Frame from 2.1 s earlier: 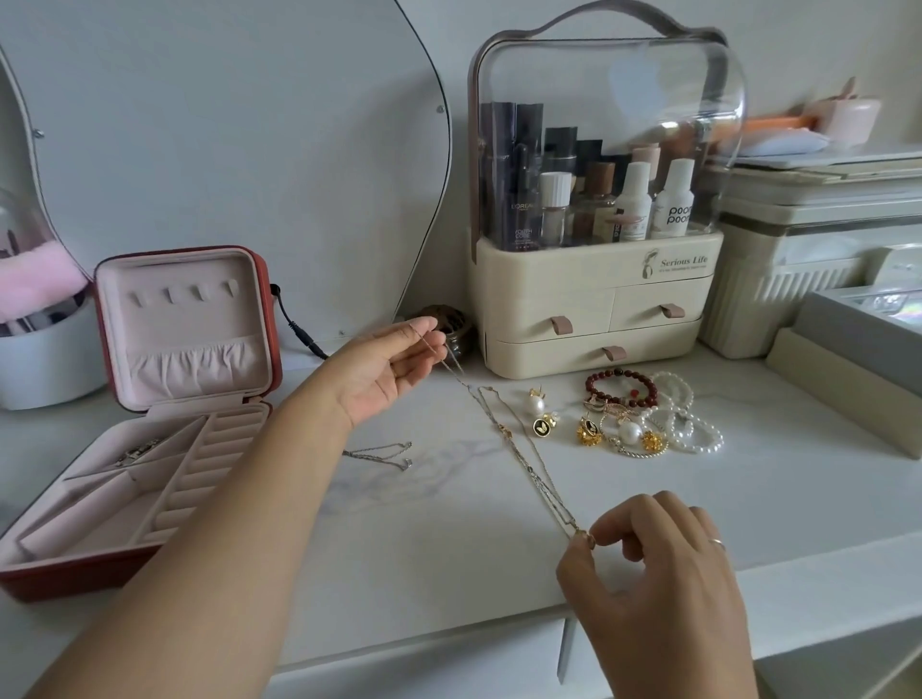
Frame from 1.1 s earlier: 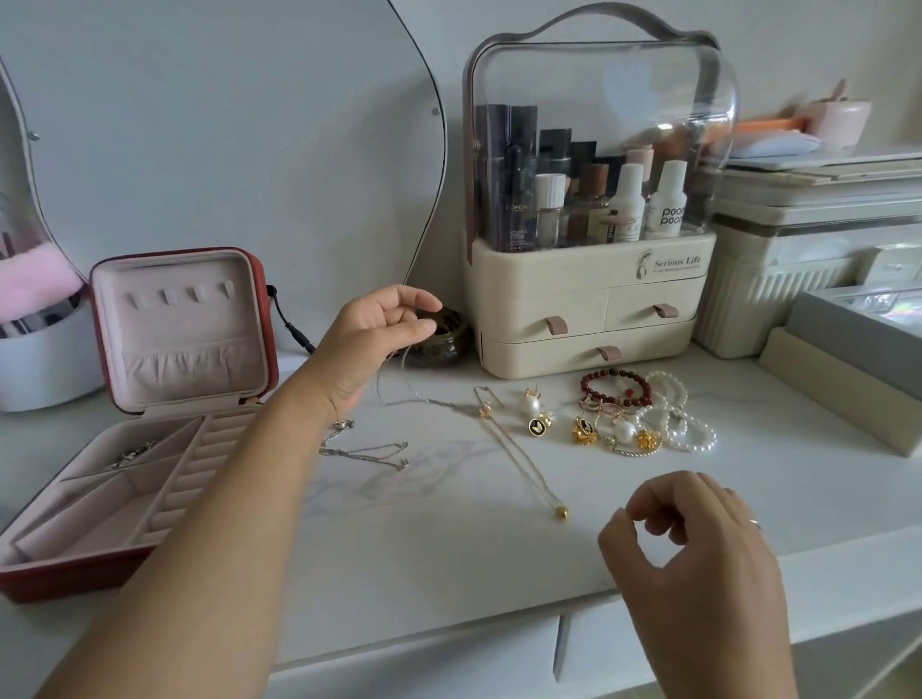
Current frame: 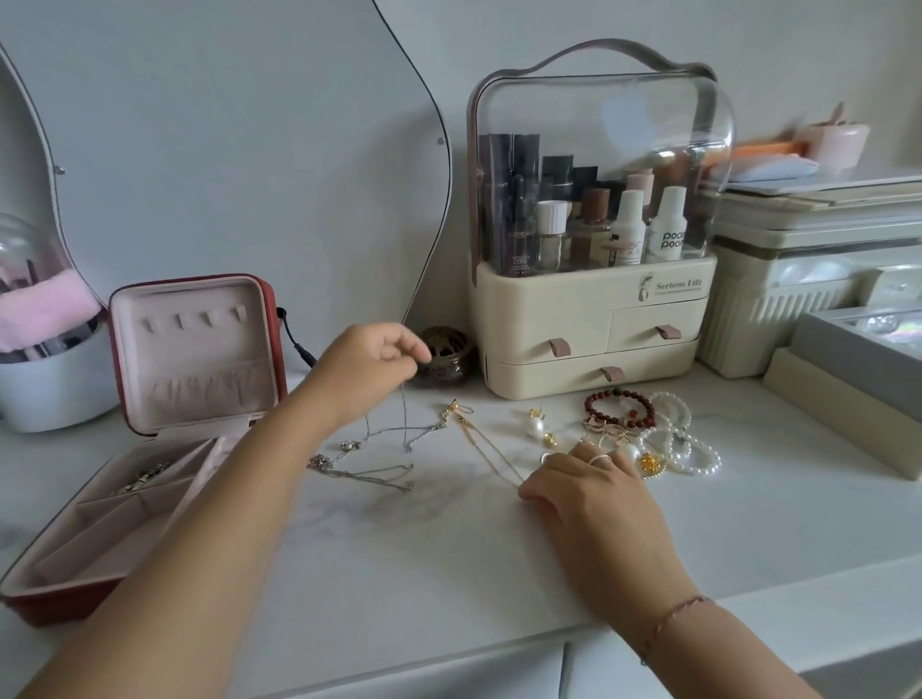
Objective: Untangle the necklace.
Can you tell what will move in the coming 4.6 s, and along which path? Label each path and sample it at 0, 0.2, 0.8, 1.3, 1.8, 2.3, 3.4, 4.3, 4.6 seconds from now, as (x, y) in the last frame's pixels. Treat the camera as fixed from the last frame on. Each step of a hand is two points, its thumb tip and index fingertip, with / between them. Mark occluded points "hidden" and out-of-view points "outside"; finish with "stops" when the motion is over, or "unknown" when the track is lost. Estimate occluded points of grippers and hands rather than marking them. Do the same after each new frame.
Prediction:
gold necklace with ball pendant: (490, 450) (497, 455) (496, 462) (494, 477) (495, 479) (500, 497) (535, 487) stops
silver necklace with oval pendant: (403, 425) (411, 447) (418, 448) (418, 448) (421, 439) (410, 460) hidden (417, 446) (416, 445)
left hand: (407, 360)/(429, 360) (422, 416)/(440, 424) (454, 400)/(448, 403) (444, 398)/(442, 404) (444, 373)/(446, 375) (443, 404)/(467, 402) (479, 404)/(482, 394) (413, 426)/(413, 427) (395, 419)/(410, 417)
right hand: (545, 510)/(531, 517) (555, 519)/(536, 516) (529, 545)/(510, 535) (524, 561)/(504, 564) (525, 561)/(506, 562) (546, 553)/(540, 551) (566, 559)/(570, 566) (527, 446)/(519, 434) (529, 465)/(519, 453)

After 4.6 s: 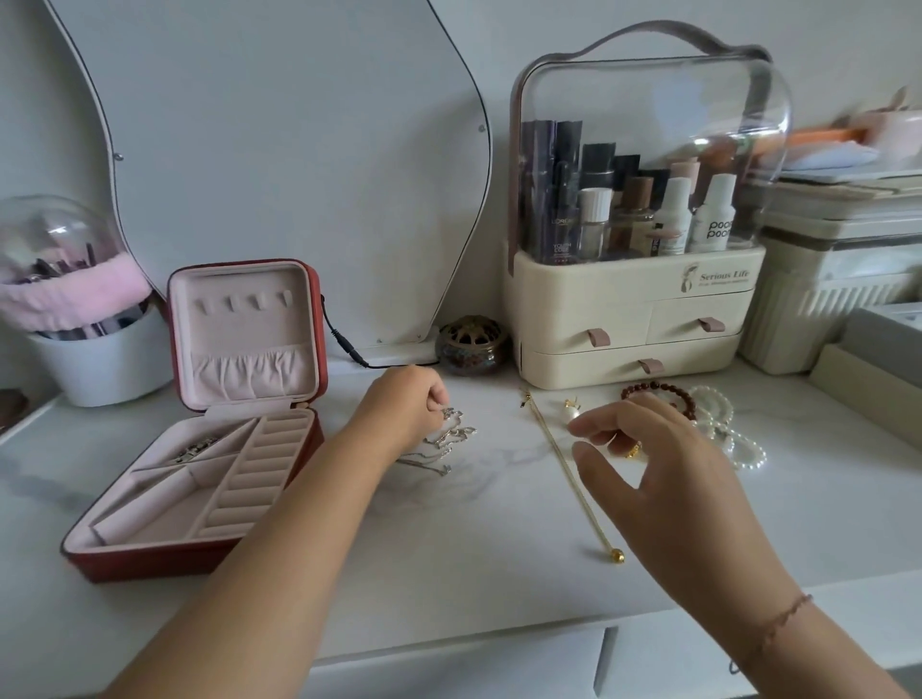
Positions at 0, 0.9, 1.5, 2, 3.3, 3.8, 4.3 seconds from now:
silver necklace with oval pendant: (451, 431) (483, 369) (515, 338) (547, 286) (511, 363) (529, 453) (536, 474)
left hand: (431, 405)/(445, 403) (495, 229)/(509, 205) (506, 173)/(526, 160) (525, 323)/(531, 320) (446, 339)/(454, 335) (482, 353)/(482, 340) (499, 383)/(506, 377)
right hand: (573, 450)/(565, 437) (532, 284)/(522, 261) (511, 189)/(494, 200) (523, 176)/(515, 172) (572, 385)/(564, 355) (585, 554)/(564, 563) (587, 567)/(575, 573)

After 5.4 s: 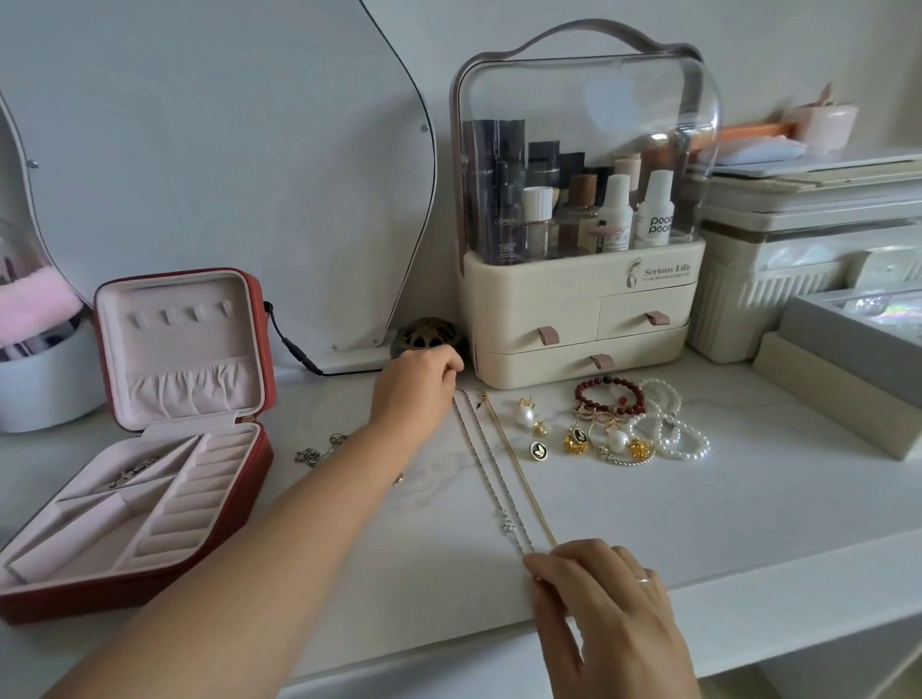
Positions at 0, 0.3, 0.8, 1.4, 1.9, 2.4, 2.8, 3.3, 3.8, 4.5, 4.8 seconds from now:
thin silver necklace with small charm: (317, 455) (317, 455) (317, 455) (317, 455) (306, 465) (285, 454) (341, 406) (366, 379) (371, 358) (377, 361) (378, 362)
left hand: (441, 365)/(456, 364) (441, 384)/(471, 383) (431, 368)/(456, 363) (341, 360)/(353, 352) (320, 359)/(336, 352) (331, 349)/(339, 353) (404, 366)/(402, 350) (389, 368)/(394, 374) (382, 332)/(393, 350) (389, 346)/(394, 359) (391, 345)/(394, 363)
right hand: (551, 556)/(521, 564) (538, 555)/(522, 571) (539, 562)/(525, 515) (340, 434)/(335, 413) (297, 454)/(314, 441) (331, 411)/(329, 415) (379, 348)/(385, 348) (400, 363)/(390, 355) (391, 354)/(386, 363) (402, 339)/(405, 358) (407, 332)/(407, 353)

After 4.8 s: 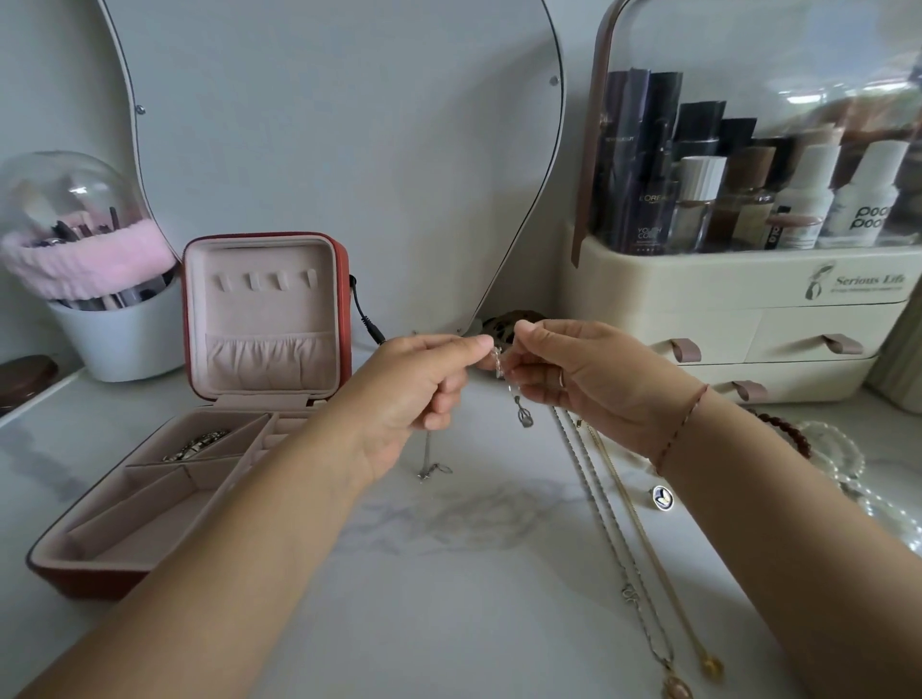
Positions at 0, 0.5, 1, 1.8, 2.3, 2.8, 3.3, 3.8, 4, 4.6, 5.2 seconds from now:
thin silver necklace with small charm: (498, 369) (485, 377) (500, 369) (506, 376) (486, 351) (464, 331) (474, 317) (489, 354) (482, 356) (497, 335) (474, 336)
left hand: (492, 340)/(494, 363) (487, 327)/(494, 370) (495, 343)/(501, 363) (510, 374)/(505, 364) (482, 334)/(494, 346) (445, 284)/(443, 319) (456, 291)/(494, 298) (480, 298)/(544, 315) (473, 300)/(510, 344) (485, 341)/(500, 344) (462, 323)/(469, 339)
right hand: (510, 327)/(508, 353) (476, 377)/(472, 363) (505, 337)/(499, 346) (514, 329)/(506, 343) (512, 312)/(527, 337) (516, 303)/(523, 342) (536, 279)/(551, 322) (509, 322)/(503, 337) (505, 337)/(493, 348) (536, 284)/(539, 304) (522, 299)/(526, 319)

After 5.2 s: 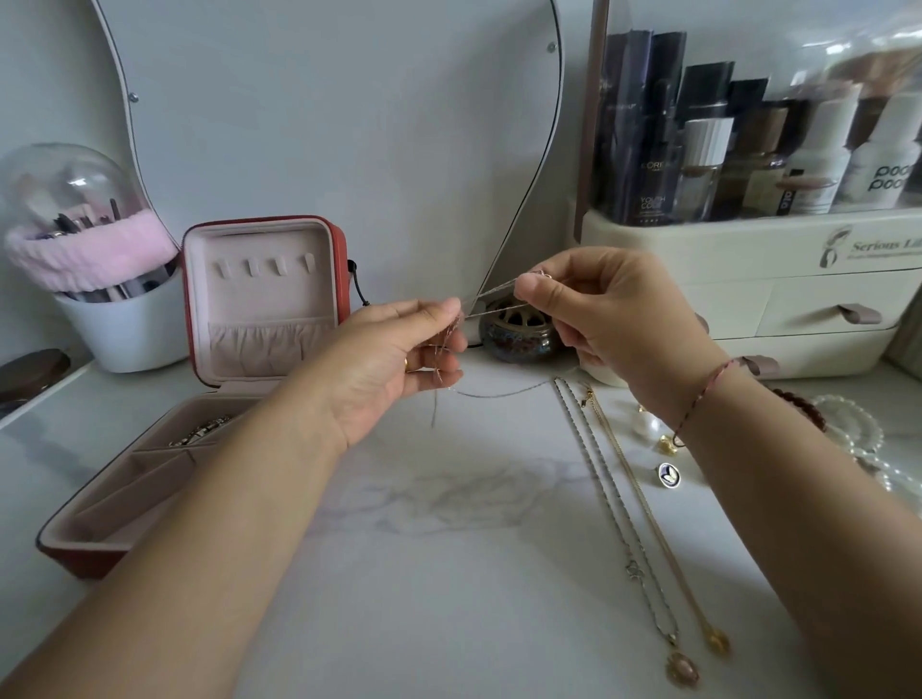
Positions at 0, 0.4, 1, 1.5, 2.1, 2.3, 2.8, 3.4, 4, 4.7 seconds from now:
thin silver necklace with small charm: (475, 317) (485, 324) (489, 320) (505, 343) (516, 369) (499, 314) (479, 296) (481, 306) (501, 373) (506, 383)
left hand: (460, 302)/(467, 318) (454, 287)/(454, 313) (386, 274)/(374, 307) (480, 340)/(457, 383) (520, 340)/(527, 347) (454, 274)/(465, 301) (378, 239)/(358, 294) (362, 269)/(347, 304) (466, 357)/(461, 373) (495, 336)/(506, 331)
right hand: (519, 275)/(525, 295) (523, 269)/(530, 303) (555, 246)/(548, 277) (552, 242)/(539, 276) (515, 275)/(508, 306) (539, 260)/(526, 291) (547, 255)/(538, 289) (563, 259)/(565, 282) (518, 288)/(517, 296) (511, 285)/(498, 315)

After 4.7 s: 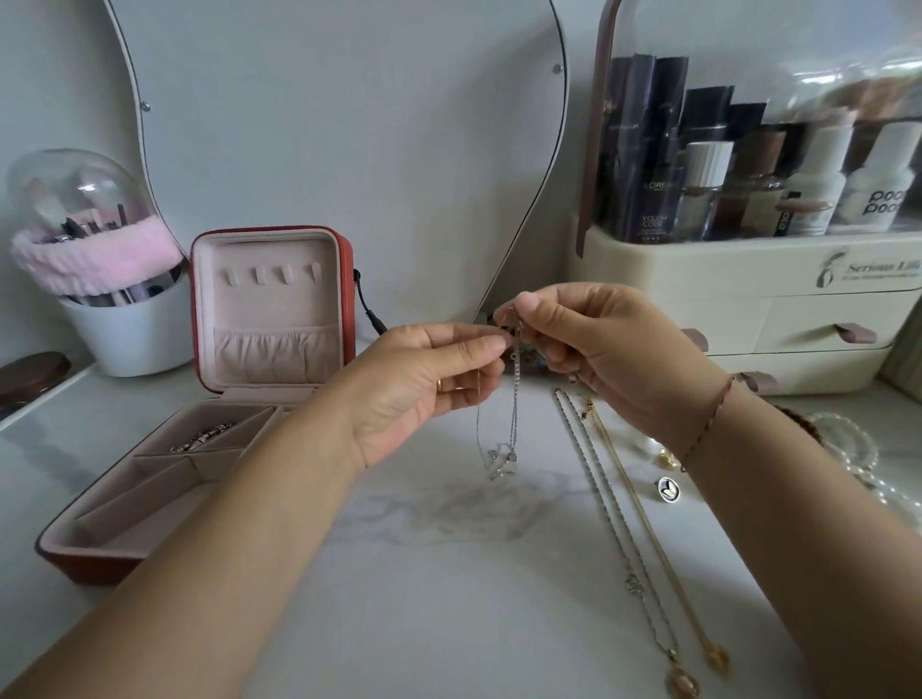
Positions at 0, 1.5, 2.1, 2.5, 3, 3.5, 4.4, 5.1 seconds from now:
thin silver necklace with small charm: (510, 396) (504, 389) (507, 383) (517, 358) (528, 396) (533, 405) (517, 384) (503, 318)
left hand: (499, 350)/(510, 345) (509, 335)/(497, 345) (506, 385)/(497, 367) (468, 347)/(461, 351) (523, 335)/(532, 348) (534, 355)/(547, 351) (515, 358)/(516, 357) (447, 294)/(452, 323)
right hand: (516, 300)/(502, 328) (518, 293)/(517, 324) (513, 295)/(507, 331) (536, 276)/(541, 316) (522, 296)/(523, 327) (514, 305)/(513, 330) (540, 263)/(547, 317) (579, 242)/(580, 287)

